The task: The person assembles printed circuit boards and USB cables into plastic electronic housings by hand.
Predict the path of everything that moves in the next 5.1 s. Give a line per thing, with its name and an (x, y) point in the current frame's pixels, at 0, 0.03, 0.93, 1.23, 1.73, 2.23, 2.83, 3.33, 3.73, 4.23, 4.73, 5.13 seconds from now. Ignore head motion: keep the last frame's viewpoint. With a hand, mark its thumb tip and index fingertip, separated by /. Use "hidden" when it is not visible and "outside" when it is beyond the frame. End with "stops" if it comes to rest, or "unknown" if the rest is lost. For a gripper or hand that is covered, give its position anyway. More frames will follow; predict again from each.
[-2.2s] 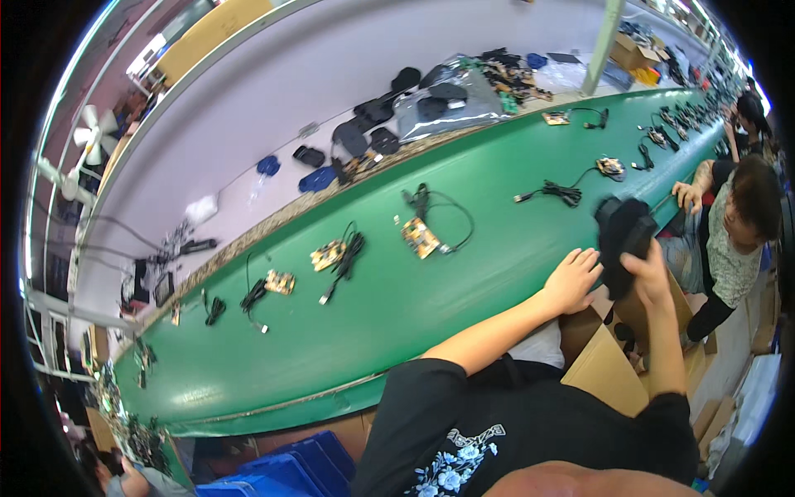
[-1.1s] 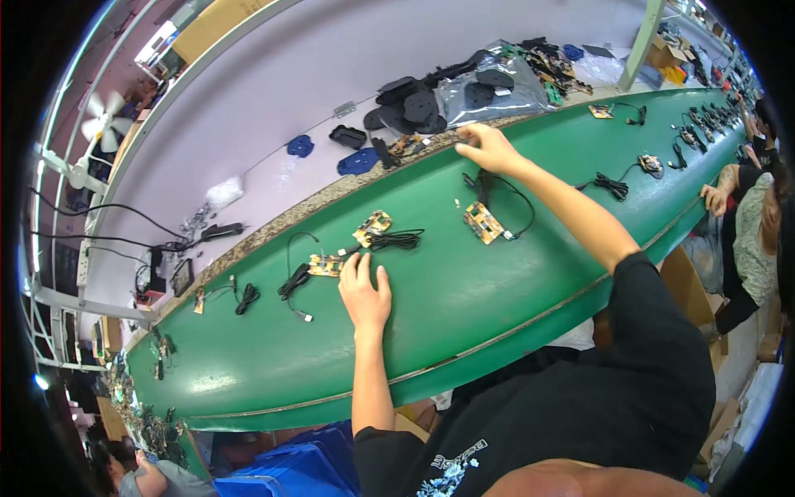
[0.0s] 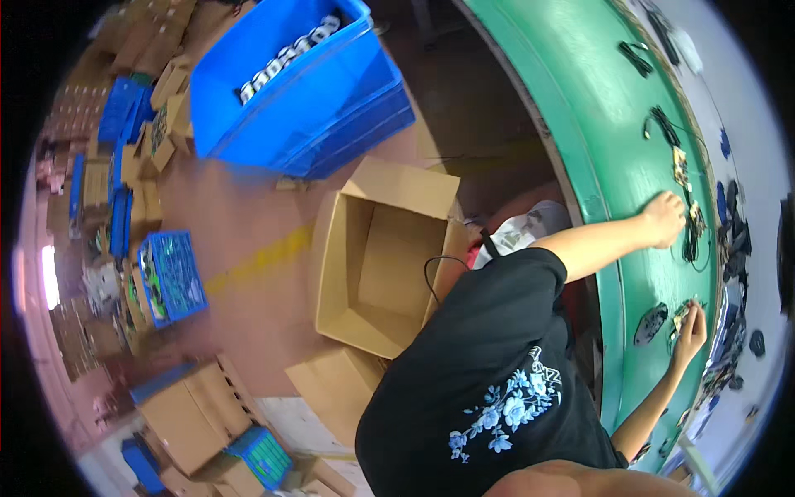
black mouse base shell: (650, 324) (650, 324) (668, 242) (658, 247) (631, 246) (640, 280) (636, 261) (612, 215) (611, 215) (616, 238) (634, 291) (631, 293)
left hand: (669, 231)/(673, 216) (669, 234)/(673, 218) (640, 236)/(638, 222) (624, 246)/(627, 235) (585, 242)/(596, 233) (625, 293)/(650, 294) (620, 271)/(647, 272) (603, 214)/(626, 207) (596, 221)/(622, 214) (593, 239)/(635, 236) (614, 280)/(639, 265) (638, 339)/(646, 348)
right hand: (690, 307)/(689, 298) (686, 305)/(686, 296) (663, 224)/(665, 214) (665, 252)/(669, 245) (617, 359)/(625, 359) (632, 368)/(641, 369) (714, 254)/(716, 247) (699, 119)/(696, 111) (706, 119)/(710, 116) (697, 289)/(697, 287) (655, 358)/(656, 358) (638, 364)/(640, 366)

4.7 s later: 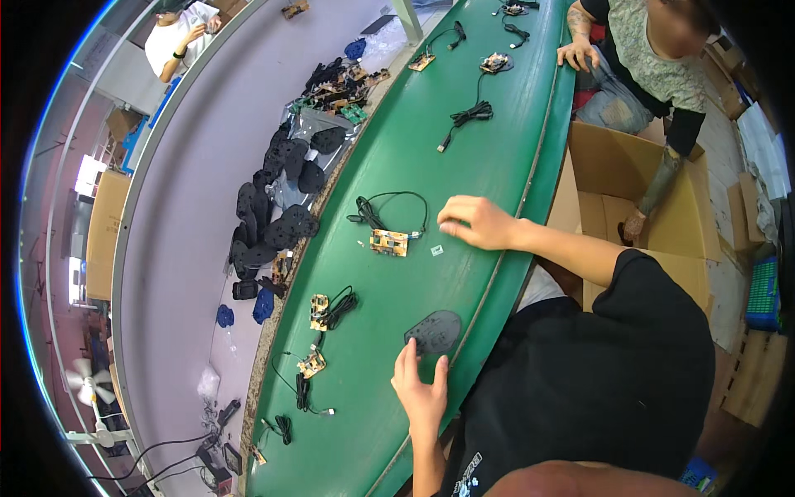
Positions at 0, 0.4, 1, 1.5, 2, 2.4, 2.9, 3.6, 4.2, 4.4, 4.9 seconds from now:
black mouse base shell: (434, 333) (439, 337) (439, 337) (441, 324) (446, 316) (441, 314) (449, 311) stops
circuit board with USB cable: (389, 242) (389, 242) (389, 242) (389, 242) (402, 230) (364, 227) (153, 354) (429, 286) (431, 291) stops
small clear plastic lens: hidden hidden (444, 323) (440, 318) (446, 305) stops
small clear plastic lens: (436, 250) (447, 255) (409, 328) (380, 379) stops
left hand: (446, 360)/(413, 344) (452, 264)/(448, 246) (409, 374)/(386, 355) (456, 340)/(421, 315) (454, 336)/(421, 315) (440, 333)/(408, 315) (296, 362)/(240, 358) (426, 331)/(417, 325) (427, 333)/(425, 326) (430, 351)/(424, 329) (420, 328)/(419, 320)
right hand: (445, 229)/(442, 223) (465, 231)/(463, 222) (452, 322)/(448, 317) (450, 319)/(444, 313) (406, 233)/(403, 215) (370, 237)/(368, 227) (183, 376)/(133, 346) (423, 307)/(413, 283) (427, 313)/(415, 289) (423, 317)/(412, 291) (424, 300)/(422, 293)

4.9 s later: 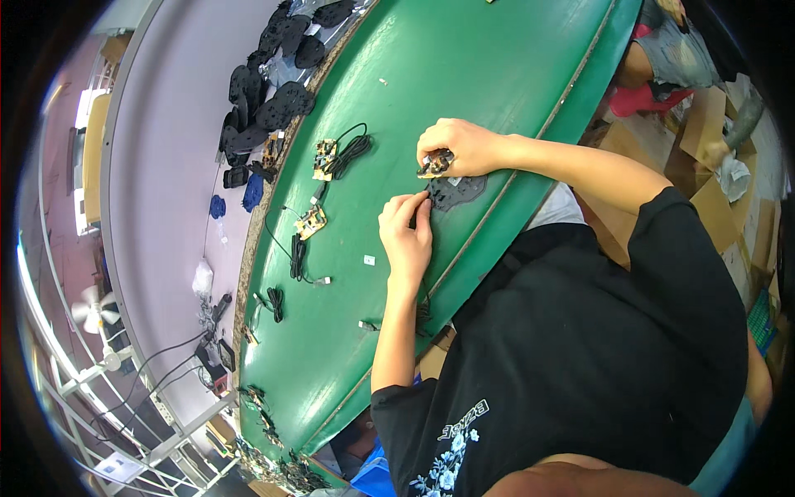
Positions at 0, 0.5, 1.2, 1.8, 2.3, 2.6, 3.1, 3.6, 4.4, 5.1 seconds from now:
black mouse base shell: (456, 188) (456, 188) (456, 188) (467, 181) (470, 173) (483, 168) (483, 161) (483, 156) stops
circuit board with USB cable: (436, 163) (422, 173) (433, 178) (452, 178) (455, 170) (467, 159) (467, 155) (468, 154) (474, 156) (476, 156)
left hand: (424, 202)/(423, 193) (429, 204)/(435, 185) (434, 203)/(431, 193) (441, 197)/(441, 172) (467, 193)/(451, 167) (470, 192)/(450, 166) (469, 187)/(450, 163) (472, 180)/(453, 156) (482, 176)/(465, 159) (486, 179)/(467, 159)
right hand: (431, 171)/(430, 163) (427, 171)/(425, 161) (454, 182)/(438, 170) (479, 187)/(458, 179) (483, 181)/(460, 169) (493, 157)/(470, 142) (488, 151)/(474, 142) (492, 155)/(473, 145) (493, 143)/(491, 137) (506, 148)/(487, 137)

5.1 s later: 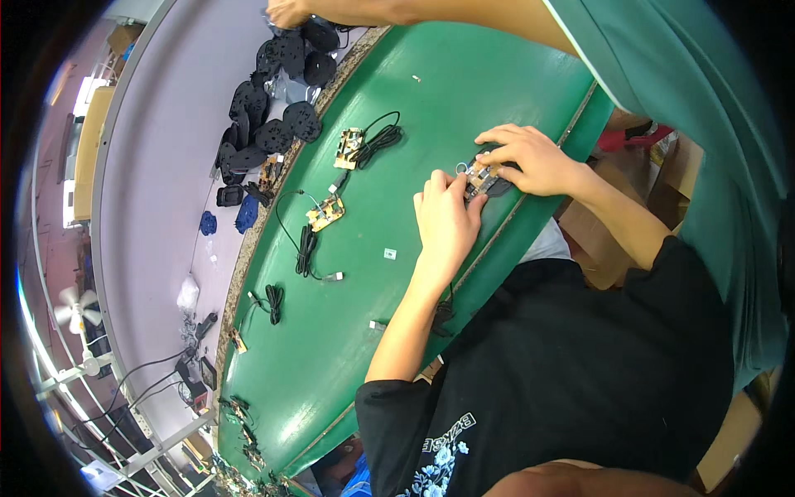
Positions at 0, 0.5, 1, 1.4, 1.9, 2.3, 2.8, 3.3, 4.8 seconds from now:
black mouse base shell: (489, 176) (476, 176) (502, 91) stops
circuit board with USB cable: (479, 176) (463, 181) (495, 91) stops
black mouse base shell: (302, 121) (302, 121) (302, 121) (307, 119) (368, 279) (373, 271) (386, 257) (393, 259) (399, 242)
small clear plastic lens: (390, 253) (395, 259) (339, 279) (326, 287) (321, 290) (355, 300) (407, 244) hidden (425, 221)
left hand: (482, 199)/(466, 180) (402, 260)/(393, 247) (350, 276)/(343, 267) (337, 279)/(329, 273) (332, 280)/(318, 272) (374, 283)/(355, 270) (393, 276)/(356, 253) (396, 278)/(366, 253) (405, 264)/(371, 240)
right hand: (501, 171)/(485, 161) (487, 174)/(467, 150) (461, 107)/(440, 92) (328, 125)/(320, 123) (378, 295)/(362, 276) (420, 222)/(399, 202) (427, 228)/(426, 224) (427, 211)/(428, 206) (439, 210)/(434, 207)

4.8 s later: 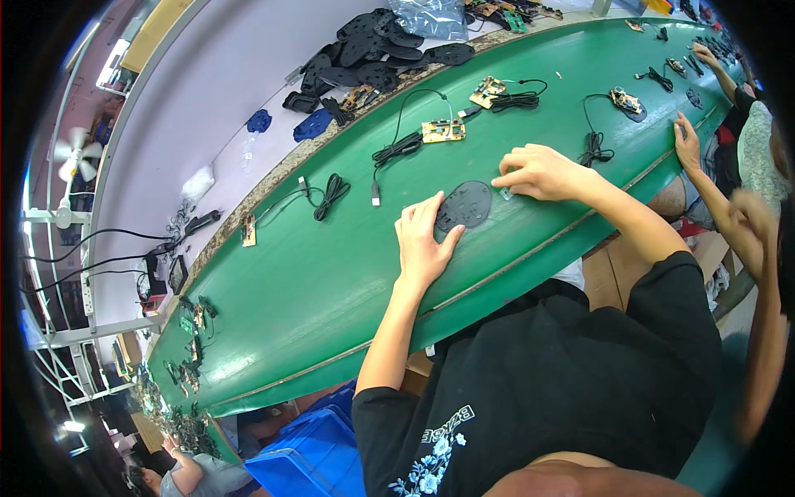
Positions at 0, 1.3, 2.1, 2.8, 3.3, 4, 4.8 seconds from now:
black mouse base shell: (463, 207) (470, 200) (483, 202) stops
circuit board with USB cable: (487, 92) (492, 53) (530, 248) (530, 229) (478, 168) (489, 182) (482, 175)
small clear plastic lens: (506, 193) (478, 196) stops
left hand: (459, 231)/(440, 193) (465, 221)/(445, 186) (482, 236)/(482, 226) (461, 222)/(464, 210) (444, 213)/(443, 207) (447, 231)/(452, 212) (457, 207)/(464, 197)
right hand: (514, 193)/(510, 188) (503, 62)/(511, 48) (534, 203)/(552, 197) (522, 248)/(511, 212) (457, 185)/(453, 172) (470, 196)/(468, 181) (474, 177)/(472, 169)

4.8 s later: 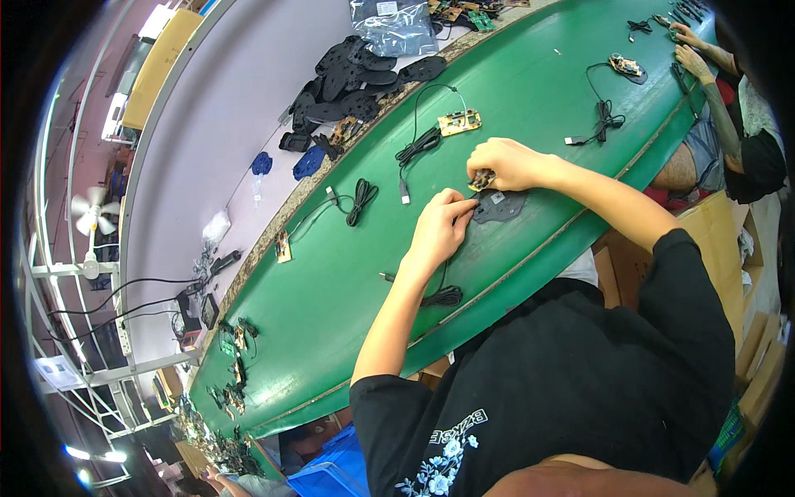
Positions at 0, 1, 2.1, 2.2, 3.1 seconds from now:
black mouse base shell: (499, 205) (502, 199) (504, 197) (508, 191) (515, 185)
circuit board with USB cable: (482, 180) (493, 201) (495, 196) (499, 191) (503, 185)
left hand: (469, 213)/(473, 202) (472, 213)/(478, 193) (493, 211)/(483, 193) (491, 212)/(481, 199) (494, 205)/(486, 187)
right hand: (481, 180)/(478, 173) (506, 211)/(495, 196) (511, 210)/(491, 193) (516, 191)/(497, 173) (510, 184)/(512, 174)

